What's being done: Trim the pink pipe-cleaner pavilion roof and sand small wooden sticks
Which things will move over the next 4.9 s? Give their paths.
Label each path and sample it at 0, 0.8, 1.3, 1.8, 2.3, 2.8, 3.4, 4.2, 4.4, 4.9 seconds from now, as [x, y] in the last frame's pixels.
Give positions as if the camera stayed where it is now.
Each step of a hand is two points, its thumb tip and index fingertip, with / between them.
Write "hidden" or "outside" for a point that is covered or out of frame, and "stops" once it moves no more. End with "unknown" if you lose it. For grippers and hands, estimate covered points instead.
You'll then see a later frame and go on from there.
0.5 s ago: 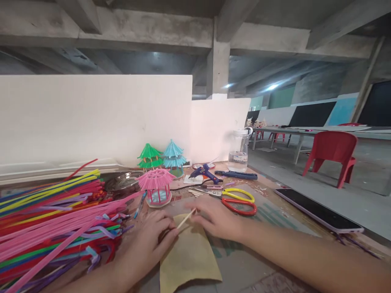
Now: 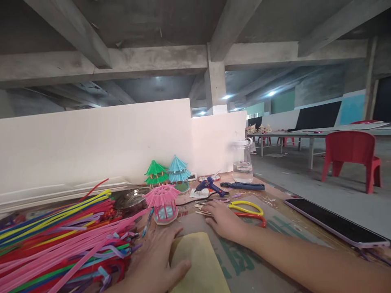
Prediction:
tan sandpaper sheet: [199, 265] [184, 258] [129, 182] [138, 200] stops
left hand: [183, 261]/[181, 231] [162, 235]/[179, 236] [116, 191]/[127, 192] [134, 207]/[140, 209] [135, 213]/[140, 222] [172, 249]/[178, 256] [172, 256]/[180, 259] [173, 251]/[180, 257] stops
right hand: [207, 219]/[199, 214] [207, 223]/[199, 222] [207, 223]/[199, 221] [207, 223]/[199, 221] [206, 222]/[199, 220] [207, 221]/[200, 208] [208, 224]/[199, 219] [214, 211]/[208, 203] [221, 206]/[217, 204] [218, 209]/[207, 210]

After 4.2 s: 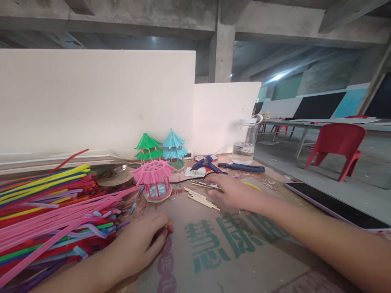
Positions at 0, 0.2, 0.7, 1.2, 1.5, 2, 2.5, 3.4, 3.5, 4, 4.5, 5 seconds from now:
tan sandpaper sheet: [117, 176] [117, 176] [117, 176] [117, 176] [117, 176] [117, 176] [117, 176] [125, 171] [124, 170] [122, 169] stops
left hand: [161, 230]/[169, 236] [162, 231]/[168, 237] [161, 230]/[168, 236] [162, 229]/[167, 235] [164, 227]/[170, 234] [151, 219]/[157, 224] [108, 194]/[123, 188] [127, 182]/[126, 178] [127, 182]/[125, 178] [123, 173]/[119, 168] [157, 225]/[174, 213] [191, 243]/[196, 235]
right hand: [209, 191]/[203, 182] [217, 186]/[212, 184] [212, 189]/[201, 189] [211, 189]/[200, 184] [210, 190]/[203, 183] [209, 193]/[203, 192] [208, 195]/[201, 195] [207, 195]/[201, 194] [207, 195]/[201, 194] [208, 196]/[201, 195] [209, 193]/[203, 193] [211, 193]/[204, 193]

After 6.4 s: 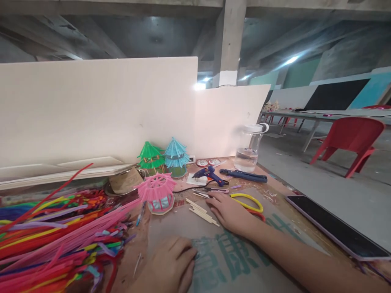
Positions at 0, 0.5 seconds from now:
left hand: [188, 258]/[198, 253] [205, 273]/[206, 254]

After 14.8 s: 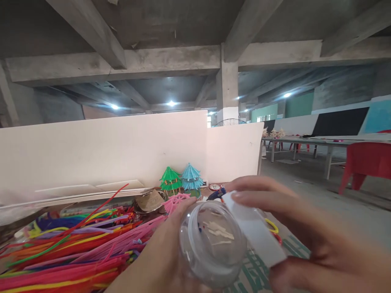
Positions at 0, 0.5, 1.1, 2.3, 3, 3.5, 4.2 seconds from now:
clear water bottle: [211, 244] [215, 242] [216, 239] [218, 247] [214, 236] [210, 232] [205, 231]
white bottle lid with strap: [255, 230] [227, 229] [225, 226] [232, 237] [224, 226] [220, 221] [213, 214]
left hand: [218, 279]/[199, 198] [220, 267]/[213, 208] [225, 269]/[213, 200] [219, 276]/[217, 208] [214, 262]/[209, 202] [214, 257]/[209, 199] [210, 247]/[198, 204]
right hand: [254, 278]/[230, 192] [231, 265]/[203, 211] [232, 272]/[204, 219] [209, 236]/[219, 207] [227, 254]/[206, 208] [231, 245]/[204, 208] [202, 211]/[200, 202]

